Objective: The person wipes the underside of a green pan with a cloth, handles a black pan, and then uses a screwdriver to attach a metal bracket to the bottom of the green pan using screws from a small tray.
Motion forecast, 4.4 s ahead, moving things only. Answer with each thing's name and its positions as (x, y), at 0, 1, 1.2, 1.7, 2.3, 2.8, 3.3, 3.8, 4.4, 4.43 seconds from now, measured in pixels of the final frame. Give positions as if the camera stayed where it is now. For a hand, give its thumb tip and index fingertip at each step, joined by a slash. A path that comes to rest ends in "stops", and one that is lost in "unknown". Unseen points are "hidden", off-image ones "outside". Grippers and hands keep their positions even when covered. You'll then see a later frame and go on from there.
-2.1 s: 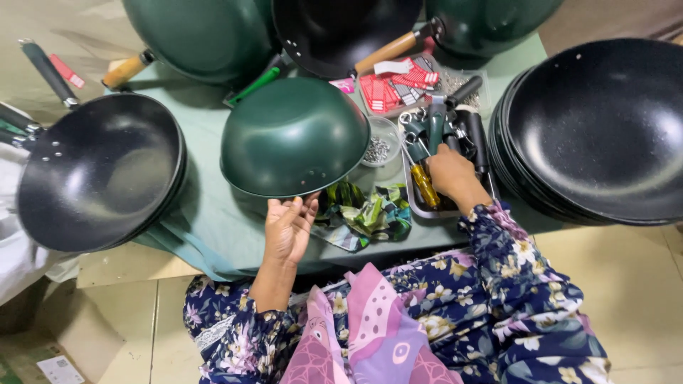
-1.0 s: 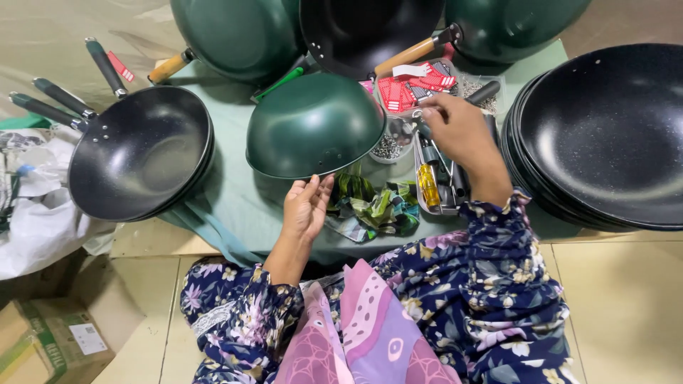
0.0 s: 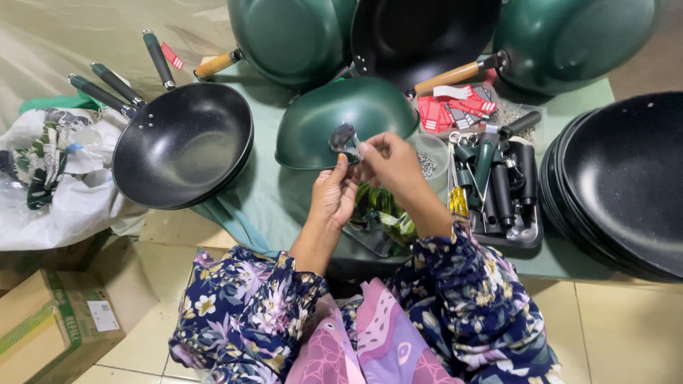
metal handle bracket: (347, 142) (358, 173) (360, 171) (365, 163) (358, 170) (360, 172) (359, 172) (354, 181) stops
left hand: (345, 154)/(340, 164) (356, 166)/(349, 178) (355, 170)/(350, 179) (351, 170)/(349, 172) (353, 170)/(352, 182) (359, 168)/(356, 180) (359, 169)/(359, 173) (350, 174)/(351, 172) stops
right hand: (361, 145)/(365, 148) (352, 194)/(356, 182) (354, 197)/(358, 183) (360, 183)/(363, 173) (351, 191)/(354, 181) (355, 192)/(357, 184) (351, 194)/(354, 184) (424, 134)/(422, 131) (426, 160)/(427, 159) (426, 160)/(428, 160)

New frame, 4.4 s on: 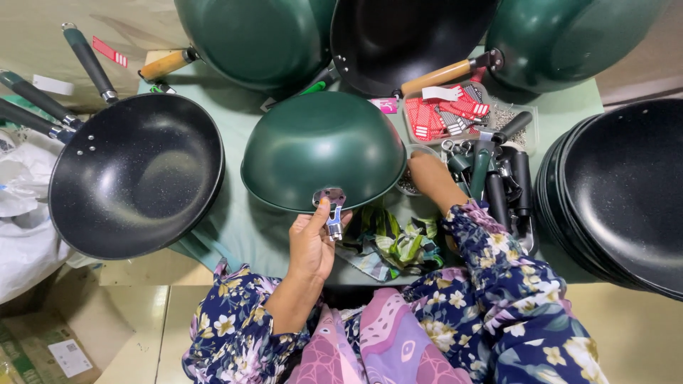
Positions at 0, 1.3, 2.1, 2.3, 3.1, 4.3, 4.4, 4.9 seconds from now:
small silver screw: hidden hidden (363, 197) (344, 202) hidden hidden hidden hidden
right hand: (410, 168)/(412, 167) (360, 197)/(352, 199) (364, 197)/(363, 190) (353, 204)/(349, 200) (350, 215)/(349, 209) (338, 203)/(344, 180) stops

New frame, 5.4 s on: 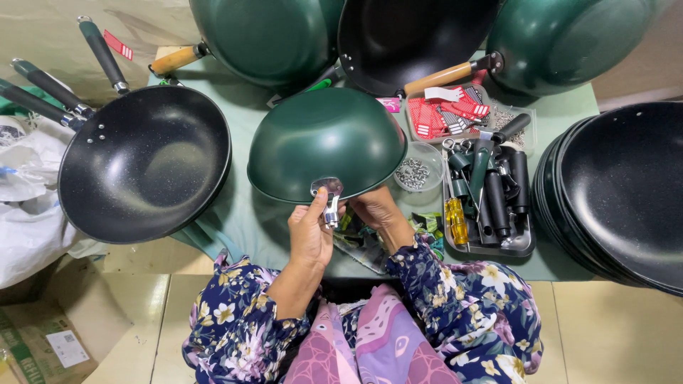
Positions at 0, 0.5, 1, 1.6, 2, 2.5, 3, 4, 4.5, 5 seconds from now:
green pan without handle: (327, 144) (325, 144) (328, 146) (334, 148) (336, 147) (334, 141) (337, 135) (336, 141) (332, 144) (327, 145)
metal handle bracket: (329, 197) (327, 196) (334, 199) (339, 202) (338, 200) (337, 195) (340, 190) (340, 196) (344, 199) (342, 201)
left hand: (325, 192)/(325, 192) (322, 190)/(321, 193) (329, 193)/(327, 194) (338, 192)/(337, 210) (337, 193)/(330, 213) (331, 187)/(322, 207) (334, 183)/(327, 200) (335, 187)/(329, 206) stops
right hand: (338, 197)/(343, 170) (349, 205)/(345, 171) (352, 195)/(354, 179) (352, 195)/(353, 187) (351, 200)/(352, 203) (434, 147)/(427, 143) (421, 153)/(420, 155) (427, 151)/(429, 146) (356, 188)/(347, 187) (352, 187)/(345, 186)

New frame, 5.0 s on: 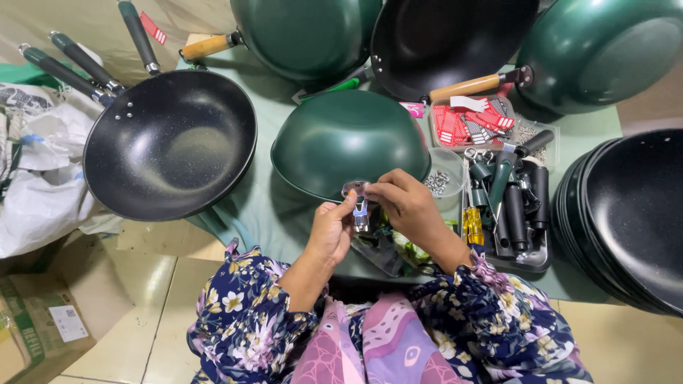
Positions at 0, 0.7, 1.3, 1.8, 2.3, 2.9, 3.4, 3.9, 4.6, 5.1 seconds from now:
right hand: (375, 188)/(368, 187) (373, 191)/(371, 185) (373, 192)/(376, 191) (377, 190)/(374, 191) (374, 194)/(376, 192) (374, 195)/(381, 195) (376, 188)/(374, 190) stops

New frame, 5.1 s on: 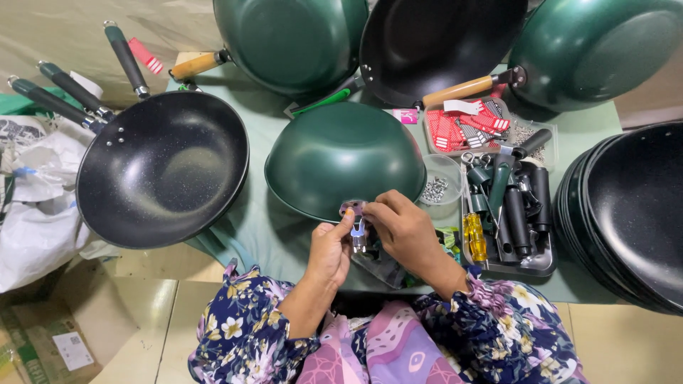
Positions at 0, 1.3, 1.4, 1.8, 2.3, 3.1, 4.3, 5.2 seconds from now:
green pan without handle: (345, 161) (355, 161) (356, 160) (355, 160) (356, 156) (358, 156) (347, 160) (349, 158)
right hand: (370, 209)/(366, 209) (409, 197)/(407, 197) (435, 189)/(433, 188) (461, 187)/(452, 179) (442, 176)/(440, 178) (441, 178)/(441, 177) (347, 215)/(348, 189) (357, 200)/(348, 185)

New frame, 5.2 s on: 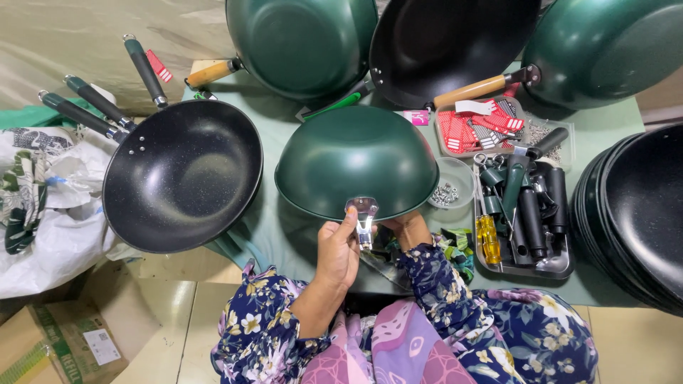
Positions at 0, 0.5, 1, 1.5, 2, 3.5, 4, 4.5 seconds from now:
metal handle bracket: (364, 218) (368, 220) (356, 210) (353, 208) (354, 207) (367, 220) stops
left hand: (353, 205)/(347, 222) (360, 211)/(357, 221) (346, 204)/(348, 210) (342, 200)/(344, 210) (344, 200)/(343, 214) (359, 212)/(361, 222) (362, 213)/(367, 220) (362, 217)/(368, 217)
right hand: (365, 203)/(357, 189) (351, 203)/(344, 189) (376, 223)/(380, 230) (446, 177)/(444, 175) (444, 179)/(444, 179) (365, 204)/(361, 203) (365, 206)/(364, 205) (368, 208)/(372, 208)

